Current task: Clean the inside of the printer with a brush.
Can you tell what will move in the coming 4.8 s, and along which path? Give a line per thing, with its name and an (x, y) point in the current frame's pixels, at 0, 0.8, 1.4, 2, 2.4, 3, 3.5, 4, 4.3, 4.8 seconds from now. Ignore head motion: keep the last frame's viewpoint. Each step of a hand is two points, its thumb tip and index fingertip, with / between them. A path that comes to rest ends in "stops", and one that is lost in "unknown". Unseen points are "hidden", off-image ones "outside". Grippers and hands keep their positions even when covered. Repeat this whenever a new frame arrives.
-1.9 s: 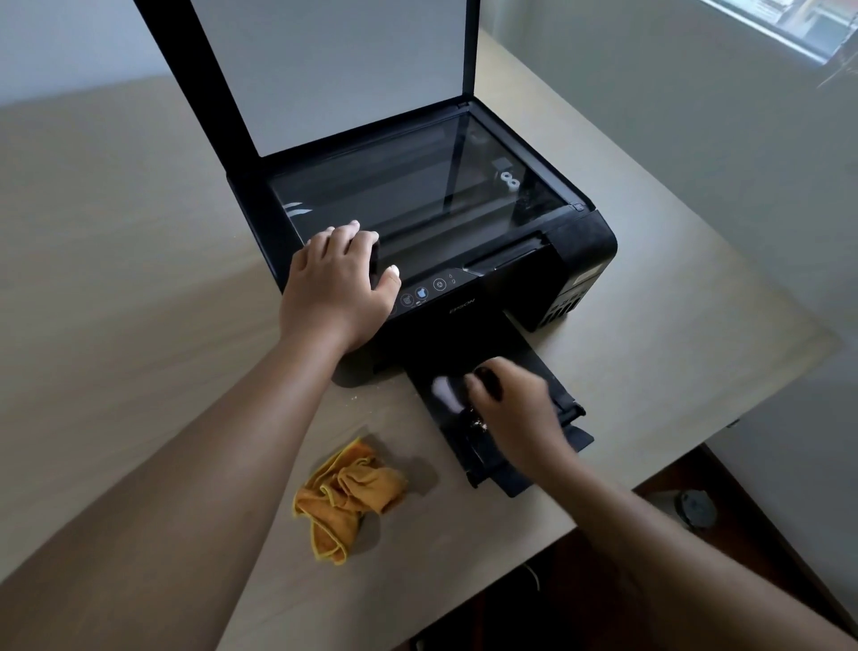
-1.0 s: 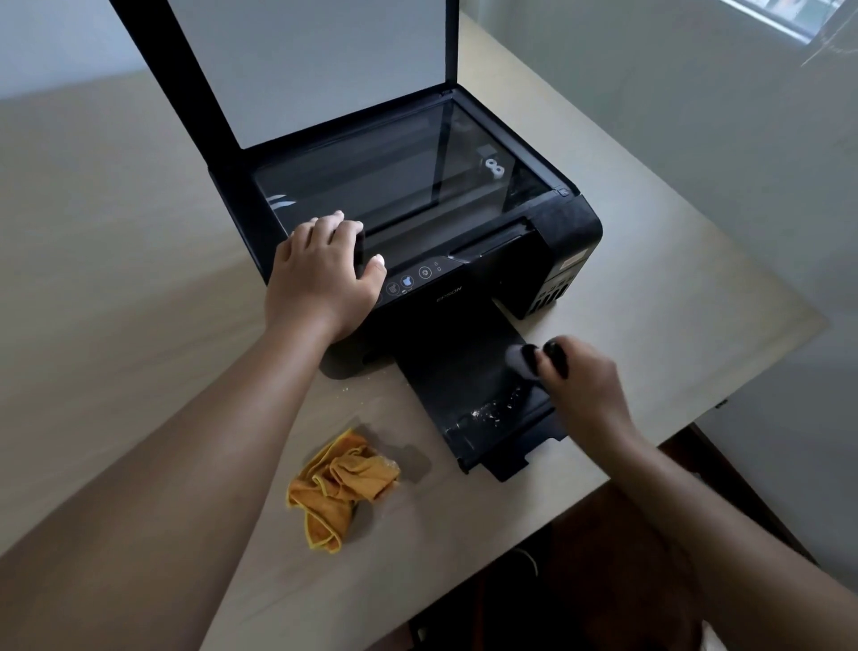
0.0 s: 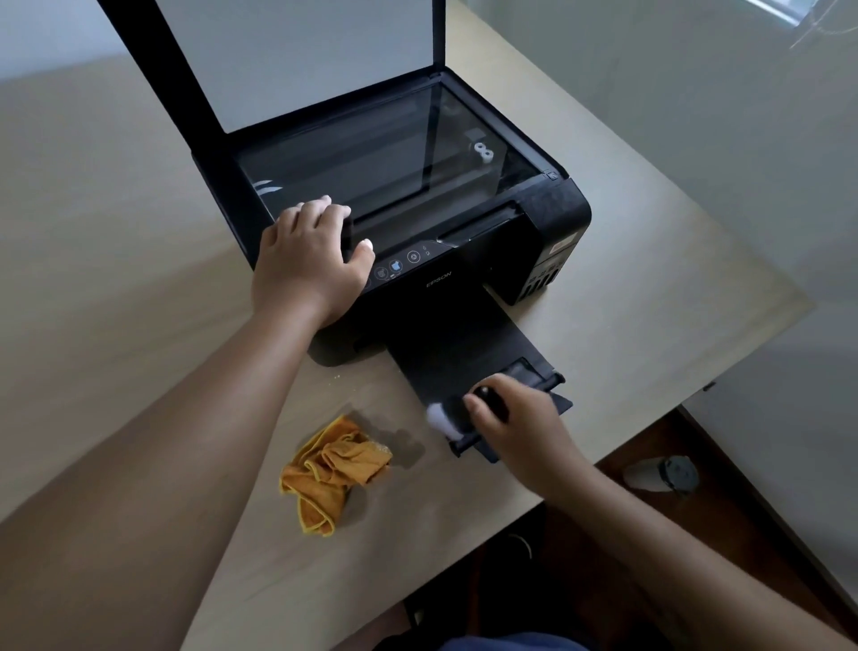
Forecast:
small black brush with white bristles: (459, 415) (458, 414) (490, 387) (430, 439) (417, 427) (433, 391) (476, 390) (517, 373) (544, 351) (463, 412)
right hand: (470, 400)/(476, 408) (473, 384)/(492, 401) (497, 369)/(511, 389) (447, 427)/(456, 429) (425, 421)/(435, 423) (440, 375)/(449, 382) (486, 379)/(496, 386) (515, 371)/(530, 374) (536, 349)/(555, 361) (467, 415)/(485, 418)

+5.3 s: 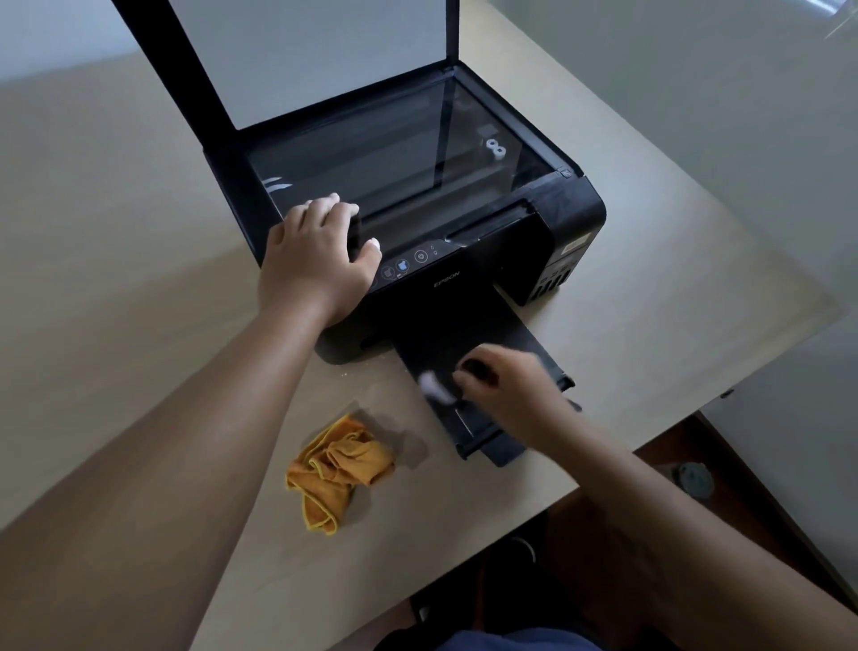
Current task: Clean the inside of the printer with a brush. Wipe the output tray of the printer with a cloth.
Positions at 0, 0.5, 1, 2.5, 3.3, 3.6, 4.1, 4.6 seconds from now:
small black brush with white bristles: (452, 383) (475, 322) (357, 374) (303, 390) stops
orange cloth: (335, 468) (335, 468) (335, 468) (459, 313) (424, 318) (488, 297) (490, 306) (520, 336)
left hand: (369, 238)/(351, 206) (371, 240)/(355, 207) (288, 376)/(246, 328) (338, 220)/(316, 173) (353, 226)/(339, 196) stops
right hand: (459, 372)/(463, 376) (479, 331)/(477, 315) (382, 386)/(365, 375) (467, 323)/(454, 304) (426, 349)/(410, 333) (492, 321)/(475, 300) (487, 327)/(475, 305) (517, 373)/(501, 341)

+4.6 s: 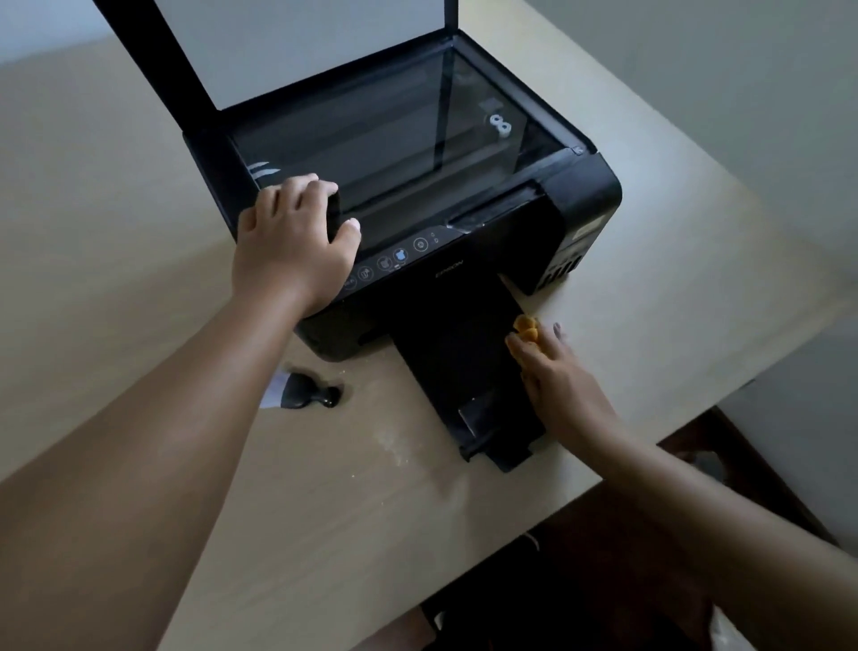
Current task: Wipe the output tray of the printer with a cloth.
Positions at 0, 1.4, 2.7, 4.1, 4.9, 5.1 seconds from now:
orange cloth: (527, 332) (512, 374) (542, 395) (474, 401) (474, 415) (491, 403)
right hand: (524, 371)/(507, 337) (513, 398)/(515, 380) (542, 415)/(540, 404) (469, 425)/(466, 412) (471, 433)/(468, 425) (492, 417)/(488, 406)

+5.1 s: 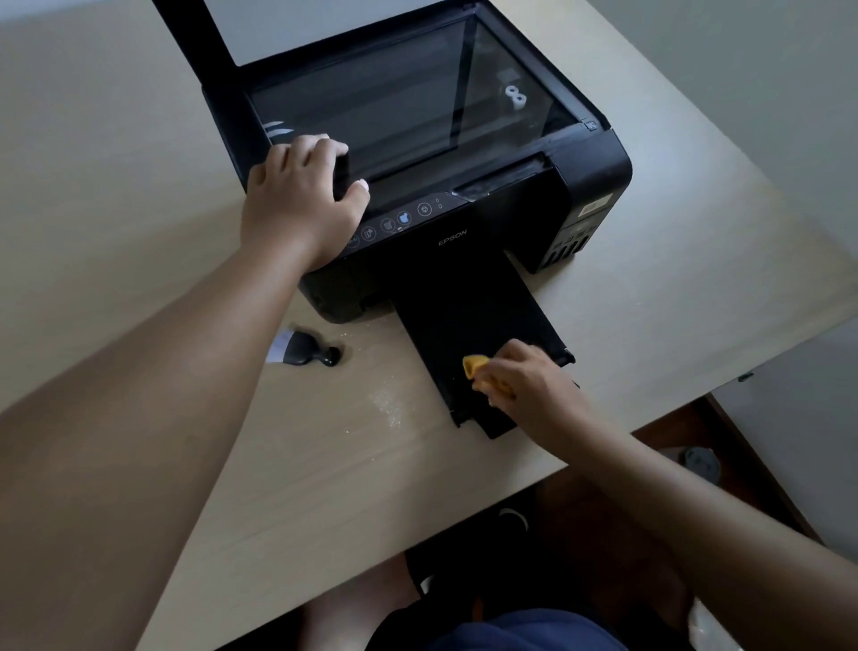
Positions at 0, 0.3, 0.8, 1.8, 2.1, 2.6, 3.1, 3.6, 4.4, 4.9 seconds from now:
orange cloth: (483, 372) (466, 384) (467, 392) (438, 330) (435, 294) (434, 297) (434, 300) (450, 288) (577, 308) (518, 323)
right hand: (483, 386)/(481, 376) (468, 407)/(462, 390) (475, 414)/(467, 397) (451, 357)/(427, 330) (435, 305)/(424, 282) (430, 298)/(425, 282) (434, 331)/(415, 304) (454, 314)/(431, 284) (587, 325)/(573, 292) (520, 347)/(521, 311)

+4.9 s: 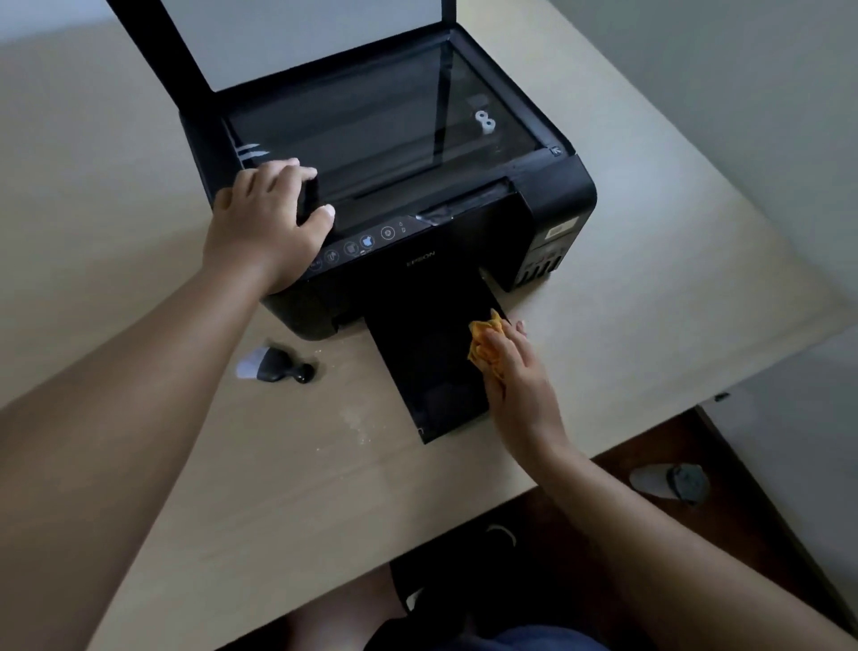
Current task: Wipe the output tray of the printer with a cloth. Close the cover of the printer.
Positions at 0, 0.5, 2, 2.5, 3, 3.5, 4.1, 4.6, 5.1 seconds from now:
orange cloth: (487, 344) (477, 319) (433, 352) (440, 344) (207, 453) (161, 524) (158, 495) (164, 464) (164, 464)
left hand: (325, 204)/(311, 171) (327, 205)/(312, 172) (365, 260)/(339, 215) (418, 372)/(418, 363) (107, 437)/(122, 444) (120, 557)/(115, 543) (178, 524)/(131, 482) (150, 344)/(147, 357) outside
right hand: (488, 367)/(490, 331) (475, 342)/(476, 308) (461, 371)/(446, 310) (481, 343)/(477, 342) (210, 377)/(219, 394) (219, 462)/(225, 462) (185, 502)/(169, 434) (173, 317)/(207, 329) outside

